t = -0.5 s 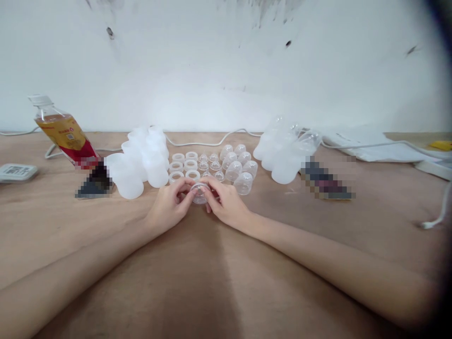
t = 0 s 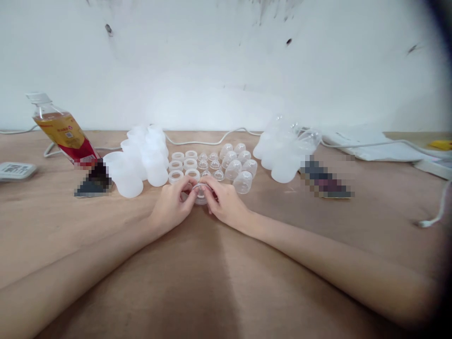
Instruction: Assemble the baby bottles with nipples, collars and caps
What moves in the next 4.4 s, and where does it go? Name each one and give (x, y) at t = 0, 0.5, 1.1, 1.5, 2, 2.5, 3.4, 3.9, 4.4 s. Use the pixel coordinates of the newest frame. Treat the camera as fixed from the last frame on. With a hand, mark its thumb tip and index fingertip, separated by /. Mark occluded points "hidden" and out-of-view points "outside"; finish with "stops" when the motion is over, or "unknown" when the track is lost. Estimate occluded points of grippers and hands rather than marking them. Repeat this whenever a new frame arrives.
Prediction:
clear silicone nipple: (201, 198) (200, 200) (200, 198) (198, 197) (200, 197) (198, 198) (199, 195) (197, 182) (199, 196)
right hand: (204, 189)/(196, 189) (204, 193)/(196, 190) (206, 192)/(196, 187) (203, 196)/(197, 188) (206, 195)/(197, 187) (204, 198)/(196, 187) (206, 195)/(197, 183) (209, 196)/(197, 174) (206, 196)/(200, 185)

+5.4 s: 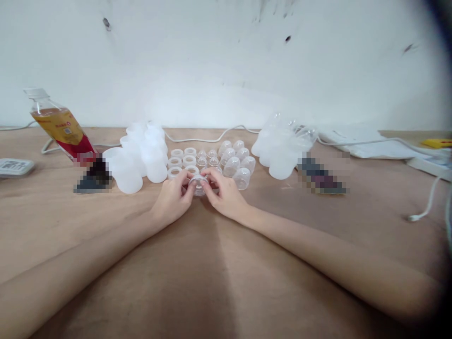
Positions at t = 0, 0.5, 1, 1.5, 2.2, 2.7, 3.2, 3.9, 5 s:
translucent screw collar: (198, 183) (199, 186) (198, 184) (201, 181) (209, 185) (212, 177) (210, 181) (211, 194) (207, 183)
clear silicone nipple: (198, 189) (199, 192) (198, 187) (207, 179) (214, 180) (218, 174) (219, 179) hidden (217, 181)
frosted baby bottle body: (125, 171) (125, 171) (125, 171) (114, 171) (171, 176) (177, 183) (178, 190) (184, 196) (180, 189)
left hand: (196, 183)/(196, 184) (196, 186)/(193, 189) (189, 186)/(183, 171) (134, 178)/(117, 173) (175, 191)/(172, 178) (175, 194)/(173, 177) (175, 197)/(179, 181) (180, 206)/(188, 184) (177, 200)/(182, 178)
right hand: (202, 184)/(200, 179) (203, 185)/(200, 185) (201, 182)/(194, 172) (207, 174)/(199, 171) (213, 184)/(210, 178) (216, 184)/(215, 169) (212, 192)/(212, 170) (209, 185)/(211, 200) (212, 200)/(203, 168)

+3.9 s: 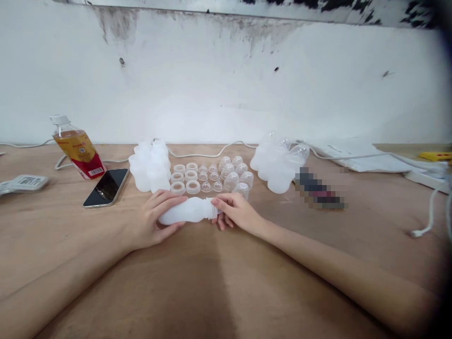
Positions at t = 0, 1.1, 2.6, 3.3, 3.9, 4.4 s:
translucent screw collar: (211, 209) (207, 198) (210, 208) (187, 176) (191, 184) (192, 185)
clear silicone nipple: hidden (216, 197) hidden (193, 169) (198, 179) (199, 179)
frosted baby bottle body: (186, 211) (182, 204) (186, 208) (169, 193) (171, 200) (172, 200)
clear dome cap: (242, 190) (242, 190) (242, 190) (238, 191) (218, 186) (217, 189)
left hand: (182, 221)/(189, 199) (179, 215)/(184, 194) (177, 217)/(190, 202) (172, 202)/(167, 188) (171, 203)/(173, 185) (172, 203)/(175, 186)
right hand: (209, 200)/(212, 214) (212, 215)/(204, 185) (208, 195)/(209, 212) (233, 194)/(238, 186) (228, 180)/(224, 183) (226, 182)/(223, 184)

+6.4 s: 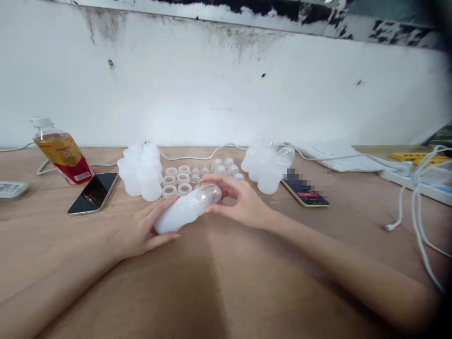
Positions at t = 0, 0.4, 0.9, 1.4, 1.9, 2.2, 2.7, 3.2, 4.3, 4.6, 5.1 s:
translucent screw collar: (201, 199) (298, 180) stops
clear silicone nipple: (210, 194) (256, 181) (304, 169) stops
frosted baby bottle body: (177, 215) (288, 200) (286, 192) (286, 193) (282, 194) stops
clear dome cap: (211, 194) (302, 169) stops
right hand: (205, 208)/(200, 182) (284, 174)/(308, 177) (289, 172)/(306, 178) (280, 171)/(296, 154) (196, 241)/(187, 212) (196, 240)/(187, 210) unknown

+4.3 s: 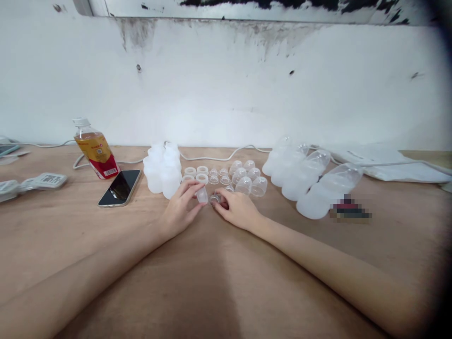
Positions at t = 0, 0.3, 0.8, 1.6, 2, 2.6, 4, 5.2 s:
translucent screw collar: (201, 195) (201, 195) (201, 195) (202, 194) (204, 196) (205, 196) (208, 208) (206, 203)
clear silicone nipple: (215, 198) (215, 198) (215, 198) (221, 187) (220, 190) (207, 195) (208, 205) (207, 207)
left hand: (203, 202)/(207, 185) (205, 202)/(205, 186) (205, 201)/(204, 186) (206, 202)/(202, 186) (207, 204)/(203, 187) (208, 205)/(205, 187) (205, 204)/(204, 205) (205, 206)/(204, 201)
right hand: (215, 202)/(213, 196) (215, 203)/(213, 196) (215, 202)/(213, 198) (221, 192)/(219, 180) (224, 194)/(217, 182) (218, 204)/(208, 188) (212, 205)/(212, 207) (214, 208)/(211, 203)

